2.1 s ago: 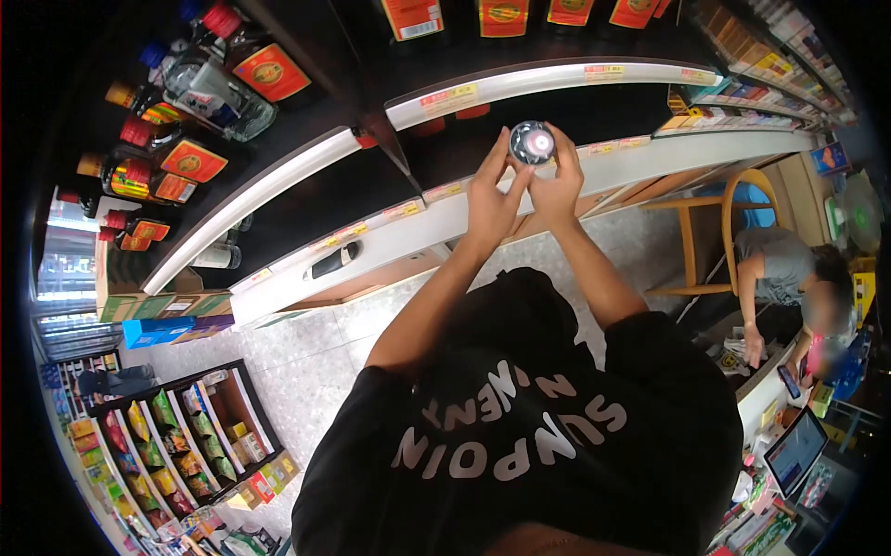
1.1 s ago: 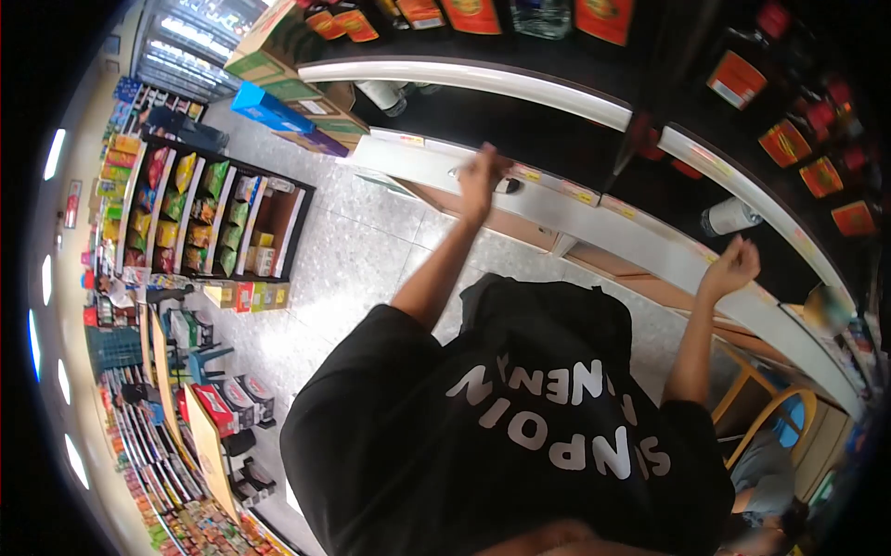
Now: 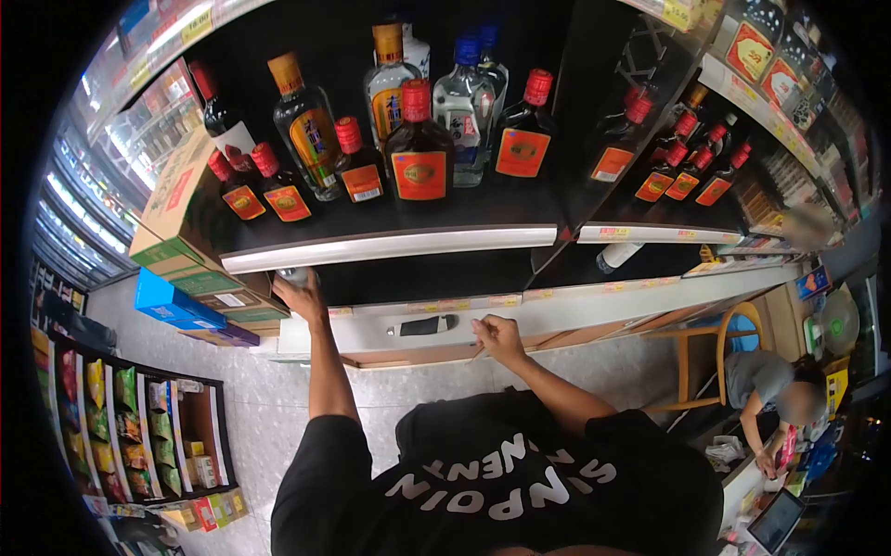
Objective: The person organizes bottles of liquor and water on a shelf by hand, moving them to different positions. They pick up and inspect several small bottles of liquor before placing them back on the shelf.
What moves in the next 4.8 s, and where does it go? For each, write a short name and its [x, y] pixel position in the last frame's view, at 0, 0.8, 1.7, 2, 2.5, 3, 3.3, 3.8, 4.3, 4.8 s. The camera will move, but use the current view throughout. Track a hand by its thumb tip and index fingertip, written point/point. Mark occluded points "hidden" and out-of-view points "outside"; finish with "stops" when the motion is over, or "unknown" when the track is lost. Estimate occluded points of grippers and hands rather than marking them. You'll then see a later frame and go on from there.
clear bottle with white label: [294, 277] [550, 335] [659, 249] stops
clear bottle with blue illustrated label: hidden hidden hidden hidden hidden hidden hidden [383, 304] [603, 310] [614, 260]
left hand: [310, 264]/[278, 270] [550, 351]/[548, 312] [550, 317]/[545, 323] [403, 295]/[415, 309] [314, 256]/[311, 257] [325, 322]/[329, 315] [331, 353]/[335, 346] [402, 355]/[368, 336] [594, 327]/[584, 299] [611, 293]/[598, 261]
right hand: [473, 323]/[477, 335] [537, 346]/[554, 314] [645, 252]/[659, 246] [644, 250]/[658, 244] [516, 339]/[514, 328] [309, 253]/[319, 238] [305, 245]/[316, 229] [380, 318]/[386, 288] [587, 315]/[608, 296] [594, 270]/[611, 250]

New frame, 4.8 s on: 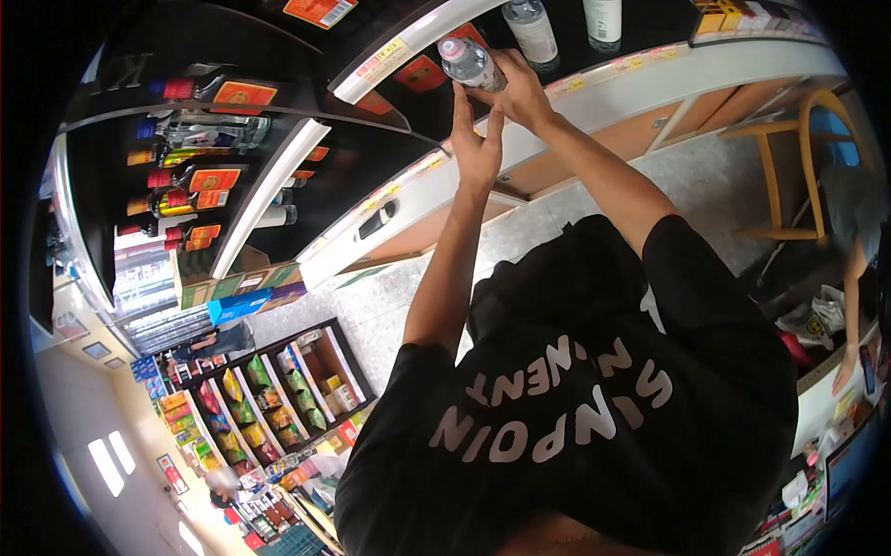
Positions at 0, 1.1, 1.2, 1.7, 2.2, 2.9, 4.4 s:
clear bottle with blue illustrated label: [473, 67] [451, 80] stops
left hand: [499, 109]/[457, 80] [461, 172]/[464, 153] [450, 188]/[456, 178] [375, 237]/[387, 236] [352, 243]/[364, 238] [337, 249]/[351, 256] [194, 243]/[192, 237]
right hand: [471, 90]/[483, 52] [454, 101]/[461, 63] [454, 100]/[463, 65] [455, 91]/[471, 63] [472, 126]/[490, 92] [377, 213]/[384, 208] [201, 246]/[197, 223]

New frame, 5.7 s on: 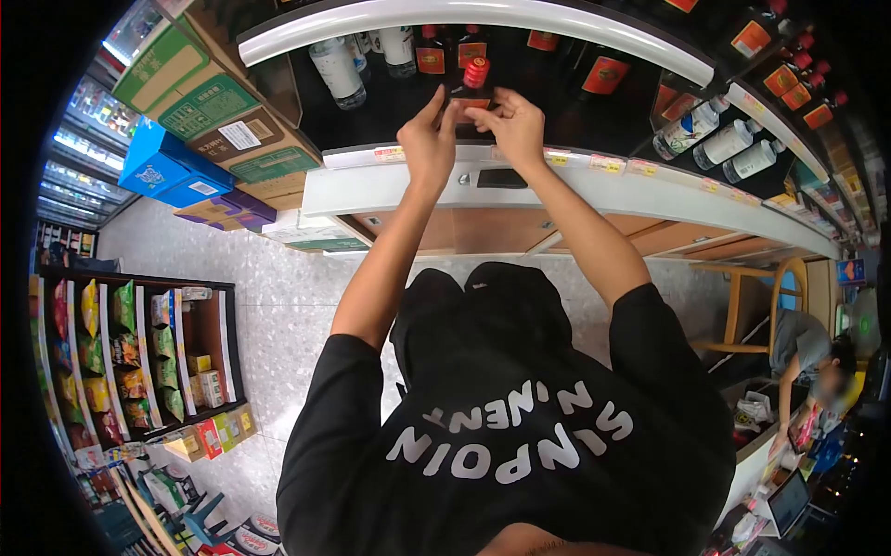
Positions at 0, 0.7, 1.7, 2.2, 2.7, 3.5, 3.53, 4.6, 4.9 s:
small dark red-capped liquor bottle: [471, 100] [430, 74] stops
small dark red-capped liquor bottle: outside outside outside outside outside [286, 49] [303, 66] [477, 72] [474, 70]
left hand: [458, 102]/[442, 88] [414, 83]/[422, 64] [418, 76]/[423, 62] [325, 63]/[342, 71] outside [235, 73]/[194, 41] [261, 88]/[217, 50] [489, 86]/[487, 73] [485, 83]/[486, 73]
right hand: [470, 110]/[483, 94] [437, 80]/[446, 69] [441, 76]/[454, 63] [356, 65]/[360, 54] outside [279, 72]/[300, 9] [302, 86]/[322, 24] [489, 75]/[498, 61] [482, 68]/[492, 54]

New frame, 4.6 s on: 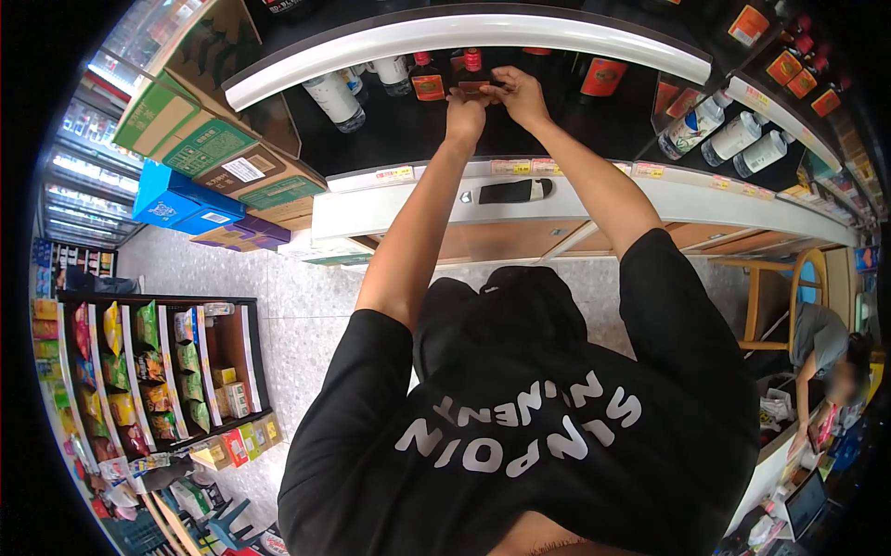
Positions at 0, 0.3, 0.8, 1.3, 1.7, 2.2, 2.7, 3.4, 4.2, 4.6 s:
small dark red-capped liquor bottle: outside outside outside outside outside outside outside [433, 145] [427, 102] [427, 101]
left hand: [483, 99]/[481, 85] [479, 97]/[480, 86] [475, 94]/[478, 83] [443, 119]/[469, 140] outside outside outside [434, 165]/[404, 119] [428, 103]/[415, 99] [426, 98]/[411, 90]
right hand: [483, 88]/[491, 73] [476, 81]/[485, 65] [474, 81]/[487, 64] [494, 102]/[497, 94] [492, 39]/[500, 61] outside outside [450, 167]/[453, 135] [435, 108]/[443, 99] [434, 107]/[445, 95]

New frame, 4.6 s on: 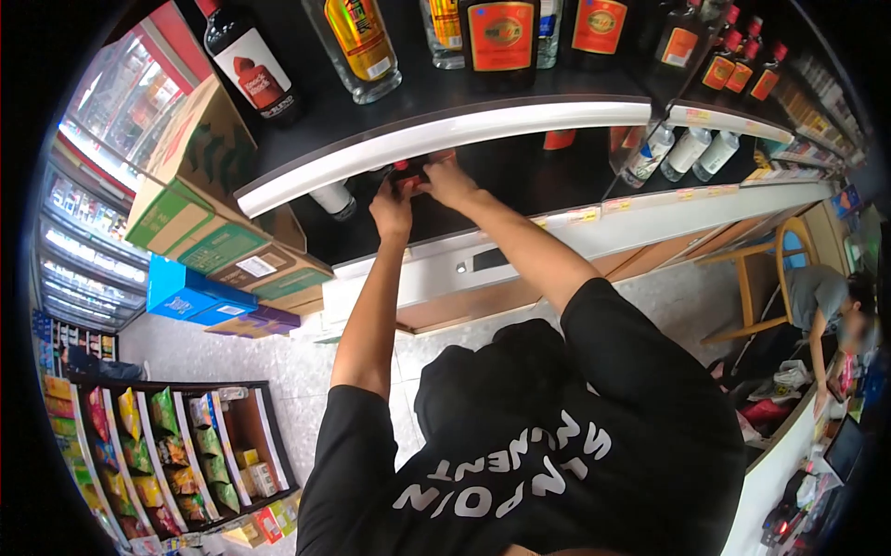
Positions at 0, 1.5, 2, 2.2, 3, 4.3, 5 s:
large dark red-capped liquor bottle: [500, 32] [500, 32] [486, 48] [499, 38] [519, 196] [494, 128] [491, 121]
left hand: [410, 182]/[395, 176] [454, 30]/[428, 20] [510, 29]/[471, 9] [533, 33]/outside [524, 203]/[501, 183] [516, 129]/[473, 120] [509, 109]/[473, 103]
right hand: [418, 188]/[426, 176] [517, 51]/[553, 26] [508, 59]/[534, 36] [521, 55]/[555, 16] [526, 204]/[539, 183] [514, 173]/[520, 155] [534, 182]/[537, 162]

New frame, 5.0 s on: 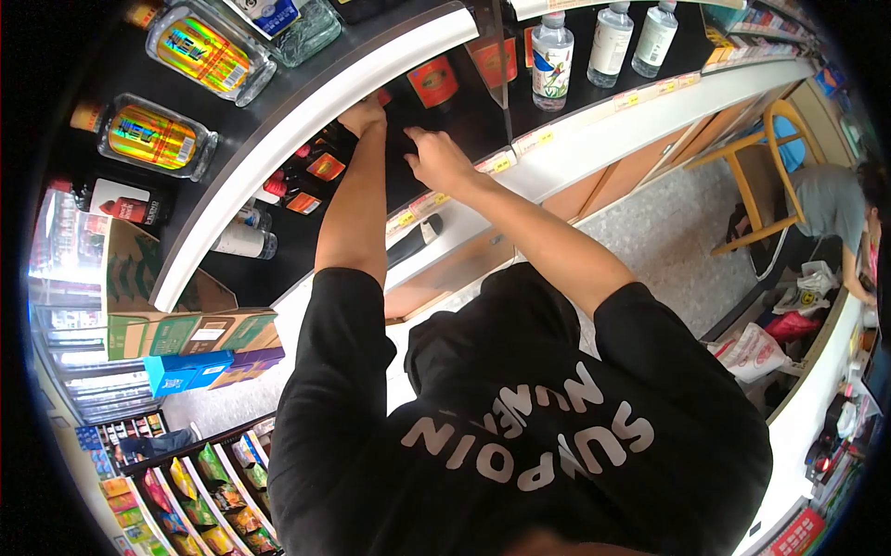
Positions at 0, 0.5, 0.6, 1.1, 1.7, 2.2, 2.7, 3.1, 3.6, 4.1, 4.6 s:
medium dark red-capped liquor bottle: outside outside outside outside outside outside [380, 204] [375, 143] [372, 129] [373, 116] [375, 107]
left hand: [380, 81]/[343, 92] [378, 87]/[367, 83] [377, 98]/[368, 94] [270, 39]/[270, 18] outside outside [377, 230]/[313, 209] [382, 145]/[360, 160] [376, 120]/[362, 130] [374, 111]/[355, 121] [372, 106]/[360, 109]
right hand: [409, 156]/[408, 131] [405, 146]/[407, 121] [400, 143]/[401, 119] outside outside outside [380, 225]/[382, 172] [380, 158]/[392, 123] [382, 133]/[390, 102] [390, 140]/[401, 107] [384, 135]/[390, 99]

